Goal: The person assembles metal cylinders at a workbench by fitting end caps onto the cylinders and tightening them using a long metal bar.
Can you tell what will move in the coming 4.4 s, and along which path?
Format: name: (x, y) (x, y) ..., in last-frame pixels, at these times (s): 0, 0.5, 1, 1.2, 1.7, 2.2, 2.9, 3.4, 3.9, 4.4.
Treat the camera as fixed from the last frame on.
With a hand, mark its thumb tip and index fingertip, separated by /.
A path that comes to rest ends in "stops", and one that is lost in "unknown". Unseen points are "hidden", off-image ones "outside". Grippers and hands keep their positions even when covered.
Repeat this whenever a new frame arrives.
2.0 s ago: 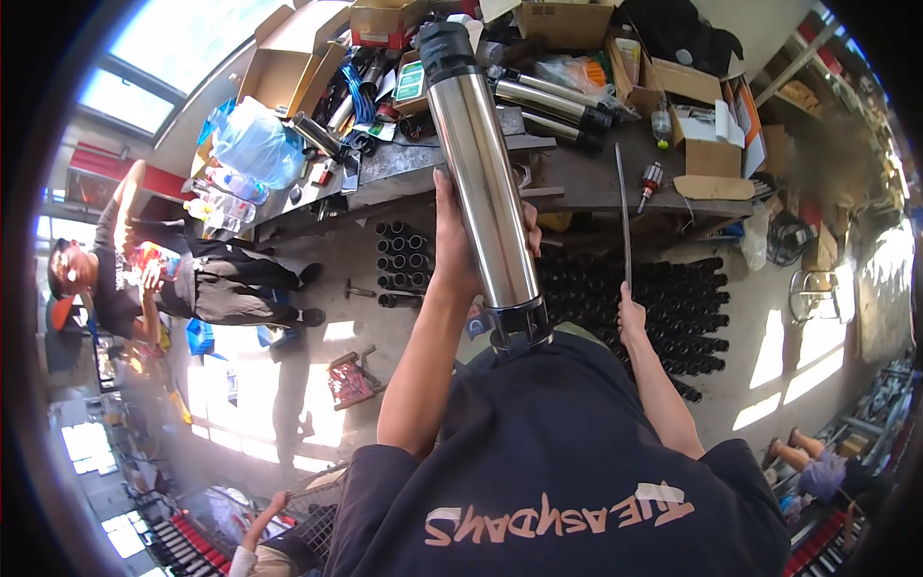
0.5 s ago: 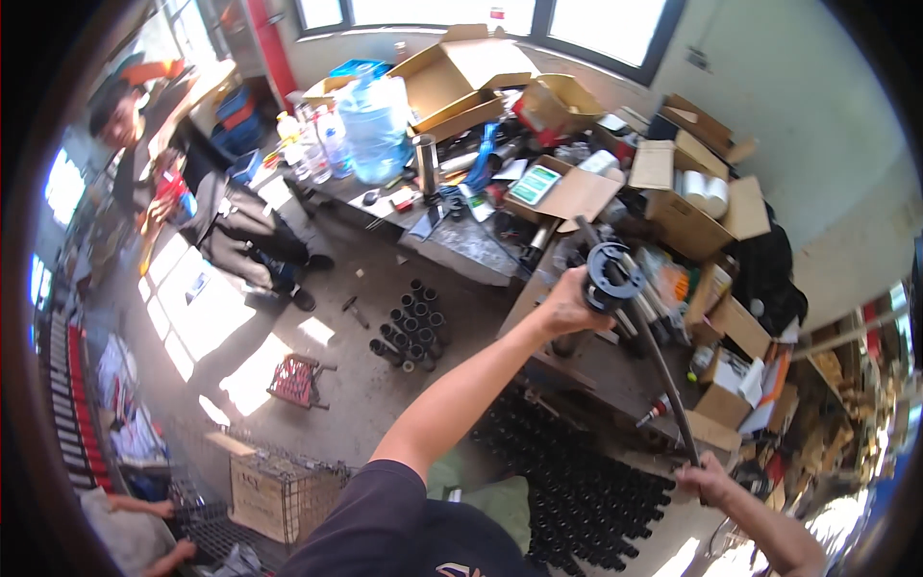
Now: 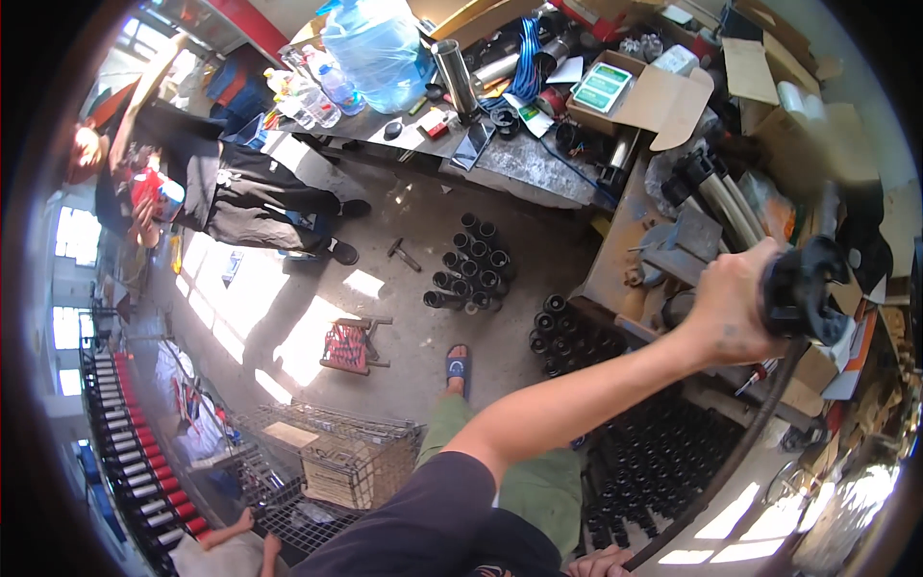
steel cylinder with black end caps: (750, 300) (753, 298) (753, 298) (753, 298) (753, 298) (753, 298) (684, 270) (612, 451) (669, 494) (674, 499)
long metal bar: (743, 447) (601, 454) (791, 305) (774, 238) (778, 198) (780, 212) (854, 501) (789, 491) (749, 492) (764, 477)
left hand: (797, 332)/(783, 279) (446, 308)/(475, 322) (646, 362)/(611, 353) (690, 303)/(661, 289) (644, 133)/(621, 101) (658, 111)/(630, 94) (662, 280)/(675, 218) (590, 408)/(620, 442) (664, 446)/(684, 467) (623, 469)/(713, 469)
right hand: (614, 568)/outside (456, 358)/(428, 393) (839, 217)/(844, 208) (843, 192)/(852, 204) (877, 355)/(888, 335) (856, 412)/(863, 407) (850, 473)/(844, 483) (672, 416)/(662, 424) (658, 437)/(657, 437) (624, 490)/(624, 491)

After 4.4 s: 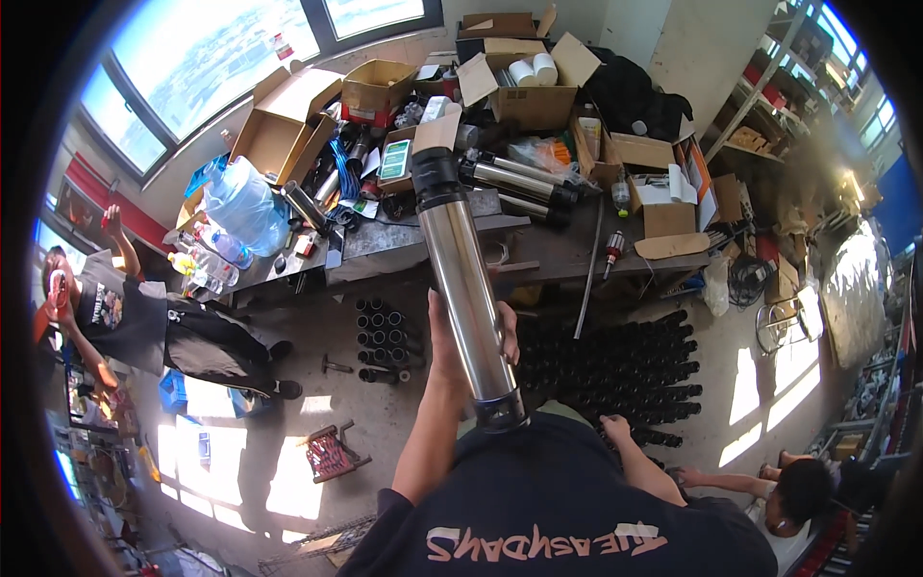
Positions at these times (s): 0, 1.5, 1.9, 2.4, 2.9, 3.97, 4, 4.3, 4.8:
steel cylinder with black end caps: (466, 288) (474, 289) (473, 277) (491, 283) (482, 268) (488, 274) (489, 276) (490, 274) (465, 277)
left hand: (427, 293)/(497, 272) (441, 273)/(494, 250) (405, 280)/(462, 252) (457, 266)/(510, 261) (449, 249)/(500, 255) (460, 258)/(507, 262) (460, 259)/(509, 260) (459, 254)/(511, 253) (451, 285)/(494, 282)
right hand: (602, 417)/(606, 420) (578, 396)/(584, 397) (587, 401)/(592, 404) (593, 393)/(596, 399) (584, 405)/(589, 405) (592, 402)/(596, 405) (590, 403)/(595, 405) (582, 403)/(587, 404) (572, 374)/(571, 376)

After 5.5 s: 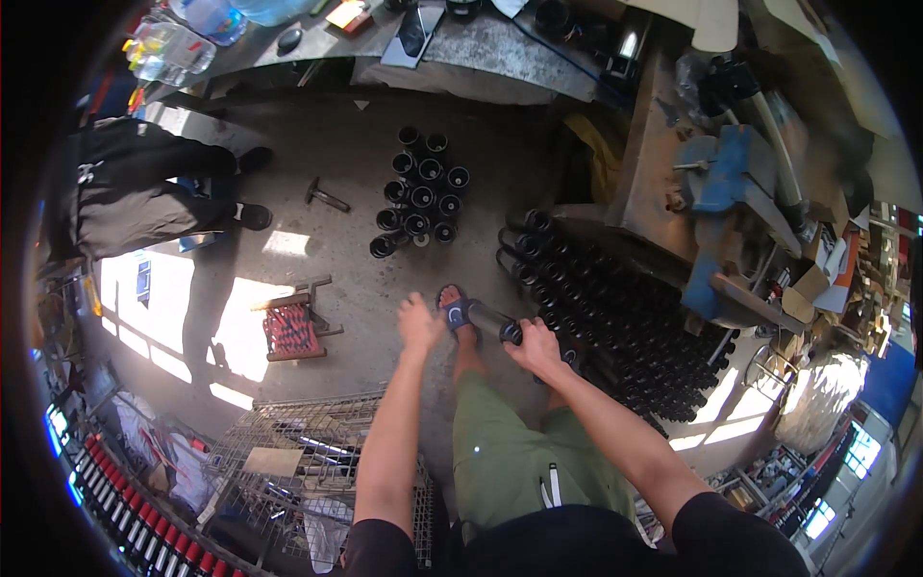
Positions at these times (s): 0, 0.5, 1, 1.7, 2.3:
steel cylinder with black end caps: (489, 320) (547, 323) hidden hidden hidden
long metal bar: (753, 294) (753, 294) (753, 294) (758, 391) (815, 367)
steel cylinder with black end caps: (391, 242) (395, 248) (462, 475) (844, 230) (863, 306)
left hand: (442, 314)/(417, 298) (396, 256)/(385, 268) (484, 529)/(452, 491) (881, 189)/(869, 160) (856, 328)/(875, 281)
right hand: (508, 344)/(522, 325) (508, 313)/(533, 309) (705, 321)/(680, 319) (693, 438)/(679, 450) (771, 436)/(765, 443)

